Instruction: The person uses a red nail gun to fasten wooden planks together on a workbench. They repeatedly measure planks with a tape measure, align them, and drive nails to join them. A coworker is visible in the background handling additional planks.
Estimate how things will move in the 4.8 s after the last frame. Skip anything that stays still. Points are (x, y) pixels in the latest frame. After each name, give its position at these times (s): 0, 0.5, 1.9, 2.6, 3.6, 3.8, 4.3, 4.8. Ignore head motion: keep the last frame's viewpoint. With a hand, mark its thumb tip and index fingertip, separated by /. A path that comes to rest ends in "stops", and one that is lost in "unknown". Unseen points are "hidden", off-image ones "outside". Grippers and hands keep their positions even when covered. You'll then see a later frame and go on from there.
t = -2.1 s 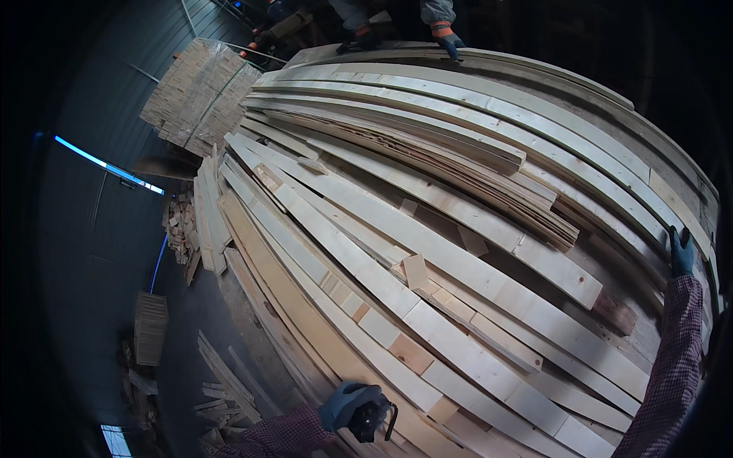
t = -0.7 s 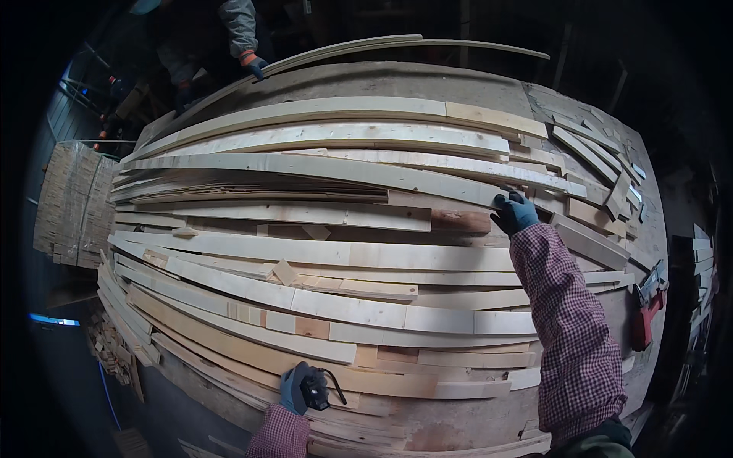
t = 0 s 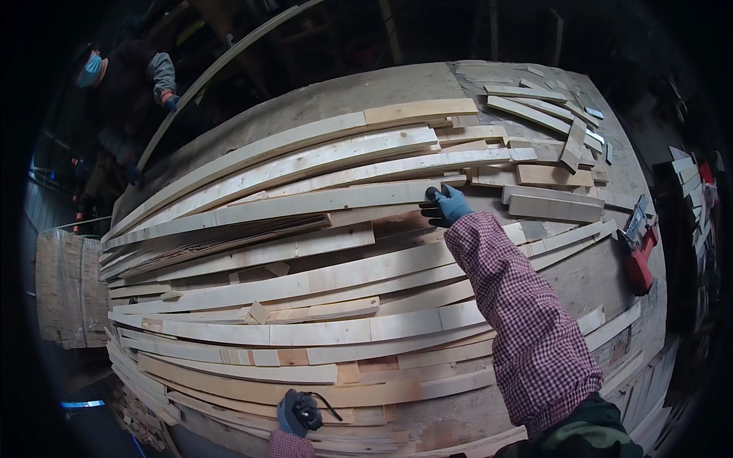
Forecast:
black tape measure: (306, 412) (312, 412) (320, 404) (305, 414) (328, 394) (333, 388) (337, 381) (315, 399)
long pale plank: (275, 207) (247, 213) (258, 175) (303, 174) (256, 157) stops
left hand: (287, 390)/(301, 399) (297, 389)/(309, 396) (302, 385)/(317, 391) (286, 391)/(297, 402) (306, 375)/(321, 376) (310, 371)/(322, 373) (314, 368)/(324, 370) (296, 378)/(313, 382)
right hand: (427, 189)/(429, 192) (435, 183)/(434, 189) (471, 155)/(470, 147) (461, 164)/(461, 146) (498, 383)/(503, 354) (484, 388)/(490, 356) (485, 397)/(496, 360) (481, 407)/(501, 368)

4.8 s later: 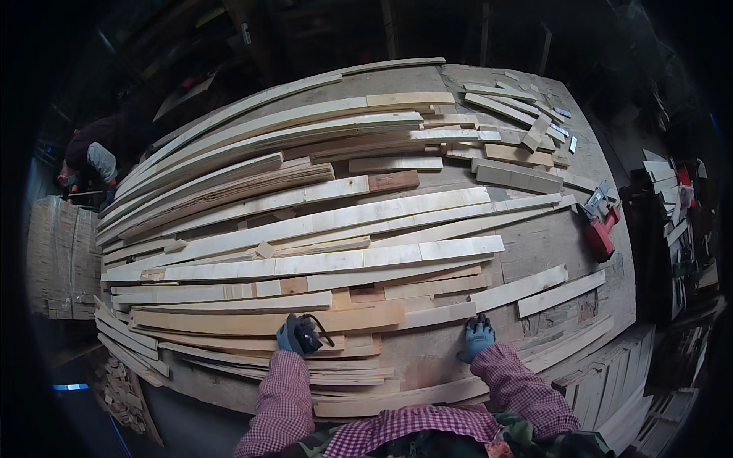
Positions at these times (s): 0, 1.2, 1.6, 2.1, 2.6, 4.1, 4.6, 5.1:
black tape measure: (307, 335) (301, 336) (302, 336) (303, 336) (303, 336) (344, 362) (376, 407) (389, 429)
left hand: (292, 313)/(306, 319) (286, 315)/(301, 321) (287, 315)/(302, 320) (287, 314)/(303, 320) (288, 314)/(303, 321) (326, 340)/(342, 343) (360, 393)/(373, 391) (375, 423)/(380, 418)

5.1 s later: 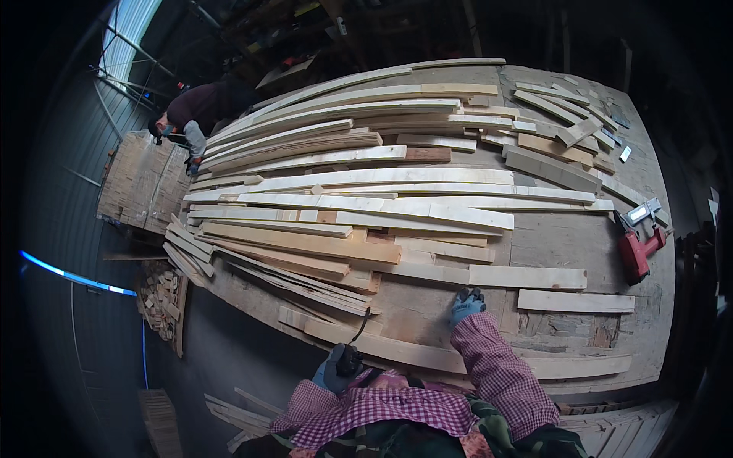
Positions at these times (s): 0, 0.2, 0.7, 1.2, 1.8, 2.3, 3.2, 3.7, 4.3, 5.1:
black tape measure: (349, 362) (346, 363) (352, 365) (351, 358) (345, 352) (348, 355) (344, 389) (339, 347) (321, 323) (312, 314)
bundle of thin wooden slats: (292, 285) (292, 285) (292, 285) (292, 285) (292, 285) (292, 285) (292, 285) (286, 286) (270, 285) (276, 289)
left hand: (339, 348)/(347, 349) (338, 351)/(349, 351) (363, 372)/(345, 350) (344, 354)/(348, 348) (333, 337)/(343, 341) (333, 338)/(345, 342) (329, 377)/(341, 379) (322, 333)/(329, 330) (307, 312)/(312, 316) (300, 305)/(305, 309)
right hand: (451, 312)/(469, 294) (457, 323)/(469, 294) (479, 357)/(492, 331) (465, 368)/(489, 330) (482, 373)/(489, 340) (474, 375)/(476, 352) (384, 342)/(396, 323) (384, 341)/(398, 318) (391, 321)/(394, 311) (377, 327)/(384, 302)

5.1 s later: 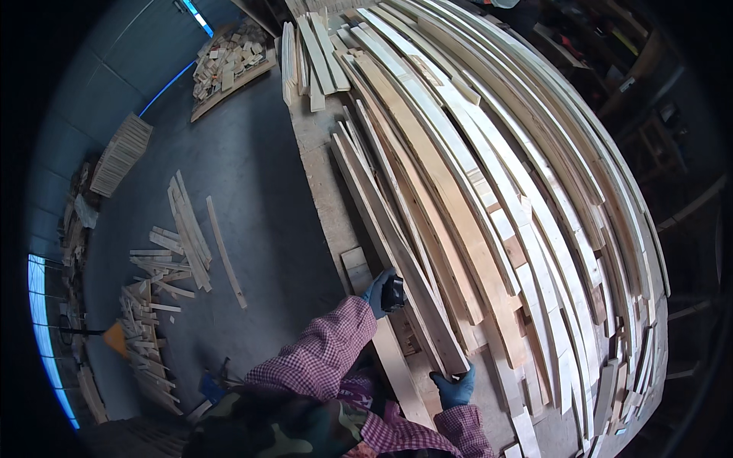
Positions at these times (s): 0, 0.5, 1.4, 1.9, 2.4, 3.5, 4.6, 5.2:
black tape measure: (393, 293) (402, 283) (468, 261) (481, 255) (468, 255) (313, 393) (390, 319) (345, 279)
bundle of thin wooden slats: (395, 240) (413, 233) (477, 215) (485, 212) (494, 212) (483, 184) stops
wide tan plank with a pale knotty side: (460, 215) (460, 215) (460, 215) (460, 215) (460, 215) (460, 214) (420, 276) (366, 246)
left hand: (390, 268)/(393, 281) (403, 252)/(420, 264) (487, 231)/(485, 240) (499, 224)/(489, 230) (478, 225)/(475, 228) (313, 383)/(322, 381) (399, 297)/(400, 308) (348, 243)/(348, 249)
right hand: (434, 374)/(460, 360) (473, 376)/(484, 354) (509, 347)/(533, 327) (532, 329)/(529, 315) (534, 318)/(534, 314) (505, 374)/(505, 363) outside (403, 431)/(428, 416)

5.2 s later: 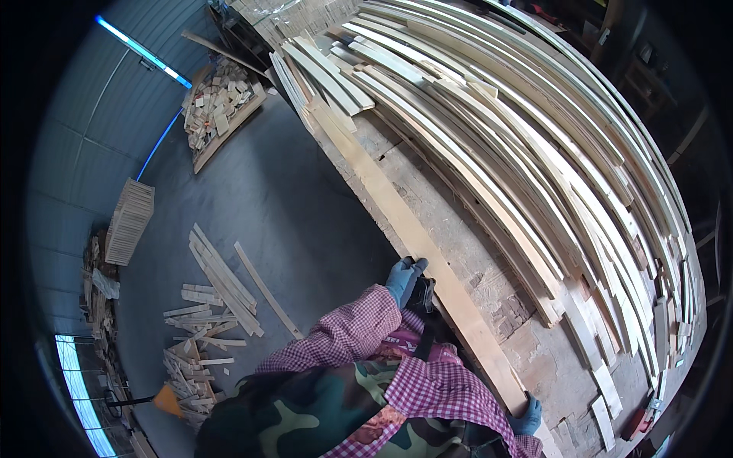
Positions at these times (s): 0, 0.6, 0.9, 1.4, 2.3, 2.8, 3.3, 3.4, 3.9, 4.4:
black tape measure: (421, 294) (335, 195) (335, 188) (370, 234) (425, 287) (427, 289) (512, 349) (537, 362) (567, 382) (567, 382)
wide tan plank with a pale knotty side: (426, 258) (379, 227) (386, 233) (429, 273) (460, 303) (464, 299) (487, 306) (490, 312) (474, 325) (474, 325)
pale plank with a patched end: (547, 442) (547, 442) (547, 442) (612, 409) (591, 421) (565, 413) (570, 422) (575, 425) (581, 439) (579, 440)
left hand: (424, 260)/(424, 265) (338, 173)/(335, 187) (341, 162)/(333, 176) (377, 203)/(378, 217) (423, 249)/(419, 260) (433, 261)/(424, 275) (539, 328)/(526, 327) (548, 351)/(538, 328) (488, 383)/(514, 370) (489, 382)/(515, 369)
right hand: (507, 414)/(527, 393) (441, 320)/(463, 291) (447, 301)/(456, 285) (494, 343)/(498, 331) (508, 393)/(533, 376) (509, 403)/(529, 384) (504, 404)/(525, 386) (503, 403)/(525, 384) (516, 423)/(541, 405) (518, 425)/(537, 406)

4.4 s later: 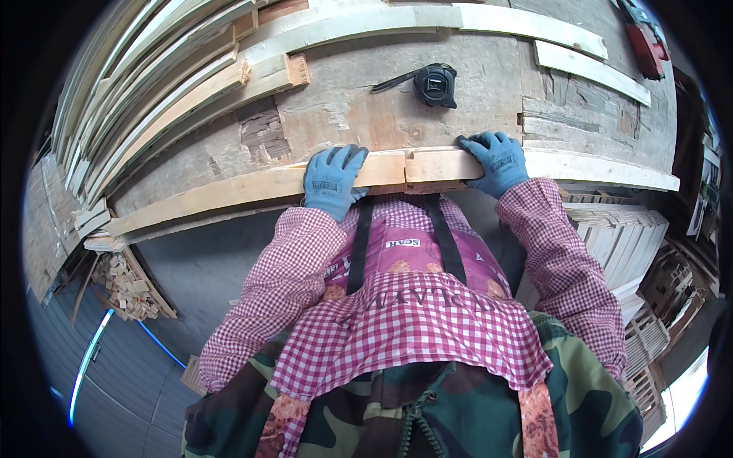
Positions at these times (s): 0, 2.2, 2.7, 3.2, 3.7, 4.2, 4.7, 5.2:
wide tan plank with a pale knotty side: (263, 185) (127, 380) (208, 264) (251, 180) (252, 175) (259, 169) (249, 181) (267, 181)
pale plank with a patched end: (550, 164) hidden (566, 163) (566, 163) (566, 163) (566, 163) (566, 163) (559, 161)
right hand: (470, 183)/(463, 141) (213, 246)/(146, 201) (270, 215)/(235, 187) (296, 181)/(287, 158) (297, 181)/(290, 154) (298, 182)/(294, 150) (286, 187)/(280, 146) (448, 180)/(465, 130)

